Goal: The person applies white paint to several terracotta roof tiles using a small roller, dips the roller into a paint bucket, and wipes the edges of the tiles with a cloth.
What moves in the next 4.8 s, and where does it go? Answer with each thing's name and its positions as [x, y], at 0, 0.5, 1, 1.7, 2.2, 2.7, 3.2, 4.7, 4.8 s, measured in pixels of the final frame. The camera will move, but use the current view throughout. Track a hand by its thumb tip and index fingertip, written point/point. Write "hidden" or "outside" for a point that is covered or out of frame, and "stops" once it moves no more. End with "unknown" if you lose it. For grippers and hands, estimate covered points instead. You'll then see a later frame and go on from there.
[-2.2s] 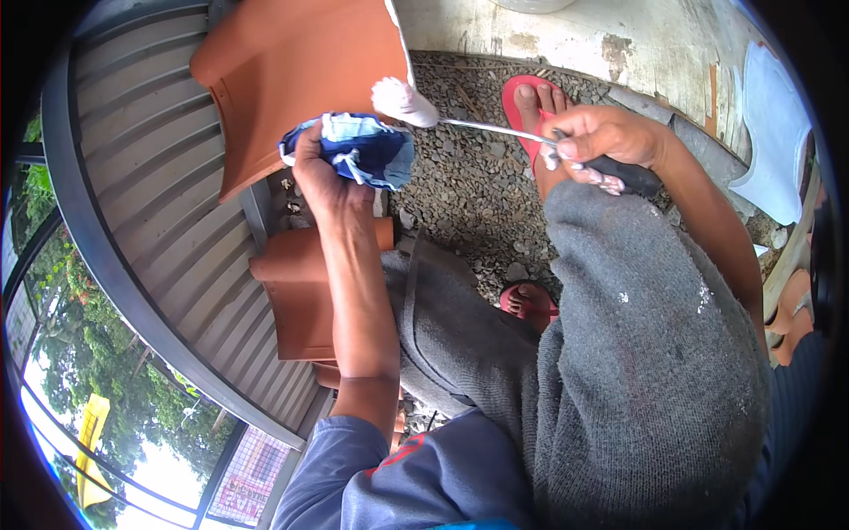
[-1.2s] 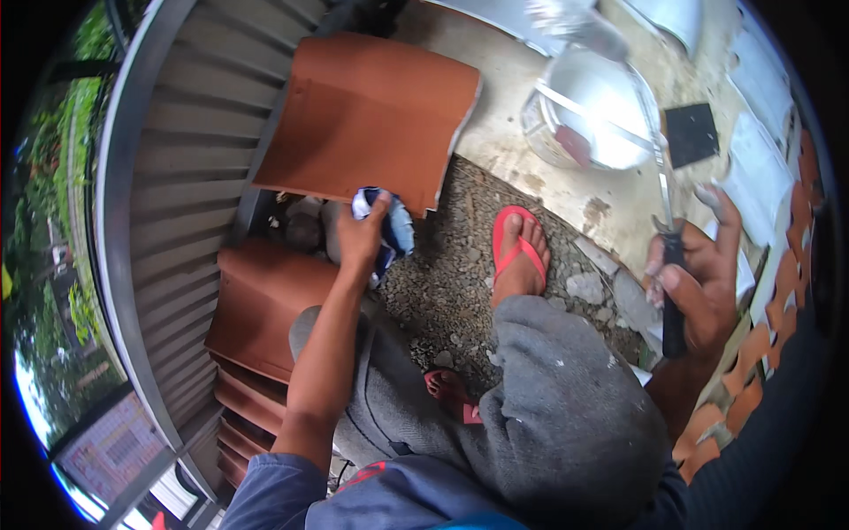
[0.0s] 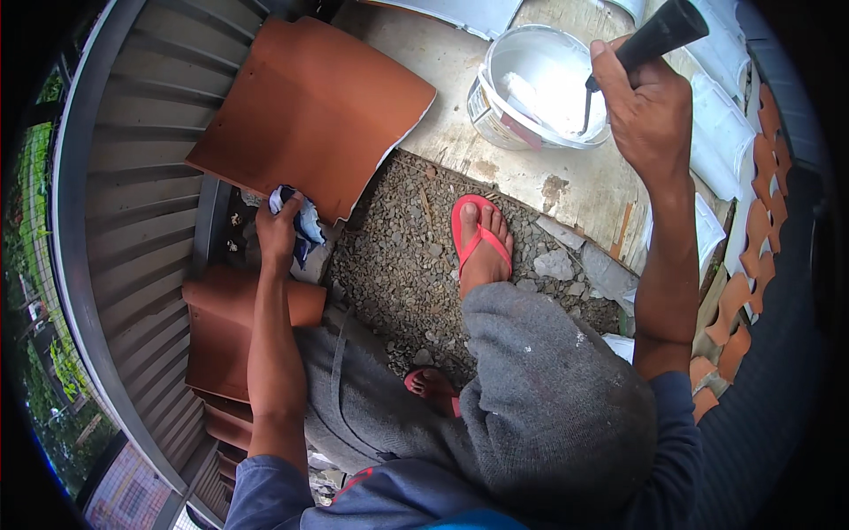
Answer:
small paint roller with black handle: [593, 83] [613, 104] [574, 112] [602, 192] [604, 220] [604, 220] outside [260, 186] [255, 192]
blue paint-stained cloth: [299, 219] [298, 229] [143, 260] [87, 246] [60, 238] [56, 229] [55, 211] [61, 251] [60, 251]
left hand: [297, 195]/[295, 195] [303, 196]/[289, 189] [135, 233]/[123, 227] [38, 243]/[36, 236] [62, 234]/[60, 236] [60, 229]/[57, 227] [60, 213]/[56, 215] [60, 252]/[58, 246] [59, 252]/[57, 245]
right hand: [594, 49]/[597, 63] [627, 67]/[621, 72] [616, 72]/[613, 76] [666, 147]/[651, 108] [606, 201]/[602, 185] [631, 143]/[630, 132] outside [238, 205]/[234, 213] [233, 210]/[229, 216]

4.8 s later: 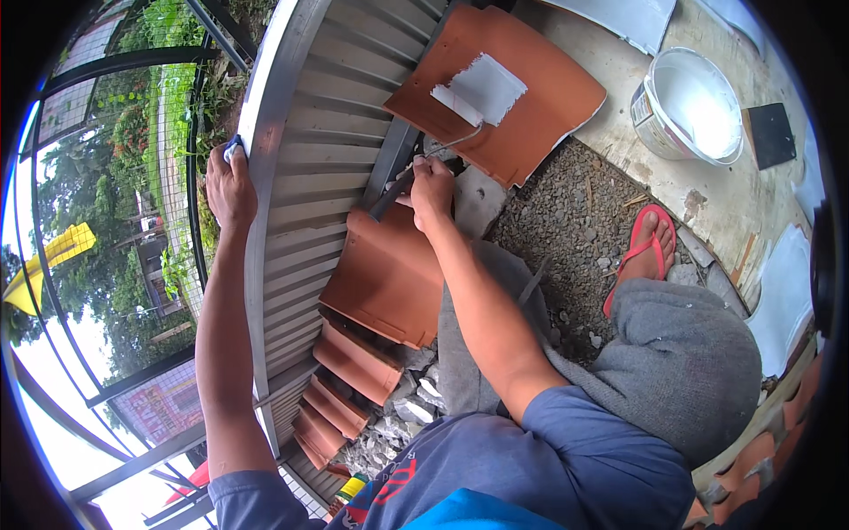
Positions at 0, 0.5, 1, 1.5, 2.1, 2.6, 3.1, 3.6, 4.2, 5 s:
small paint roller with black handle: [439, 147] [425, 144] [415, 139] [416, 140] [460, 98] [677, 85] [695, 113] [695, 107] [697, 104] [677, 121]
right hand: [420, 156]/[414, 161] [400, 158]/[398, 161] [388, 152]/[386, 157] [392, 148]/[389, 154] [445, 104]/[435, 112] [677, 85]/[657, 78] [705, 108]/[692, 102] [703, 108]/[691, 95] [707, 99]/[691, 84] [682, 106]/[662, 97]

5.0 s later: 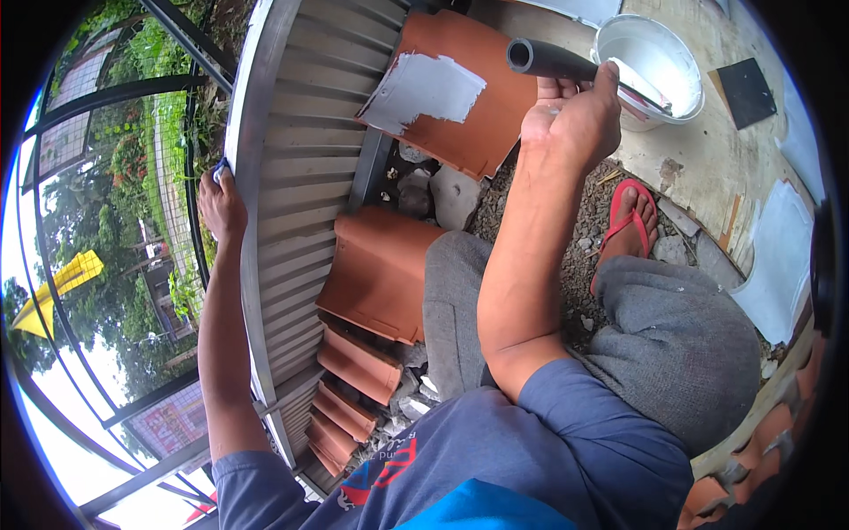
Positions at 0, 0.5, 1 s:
small paint roller with black handle: [610, 82] [462, 71] [423, 154]
right hand: [614, 66]/[596, 64] [417, 91]/[429, 90] [406, 169]/[403, 170]

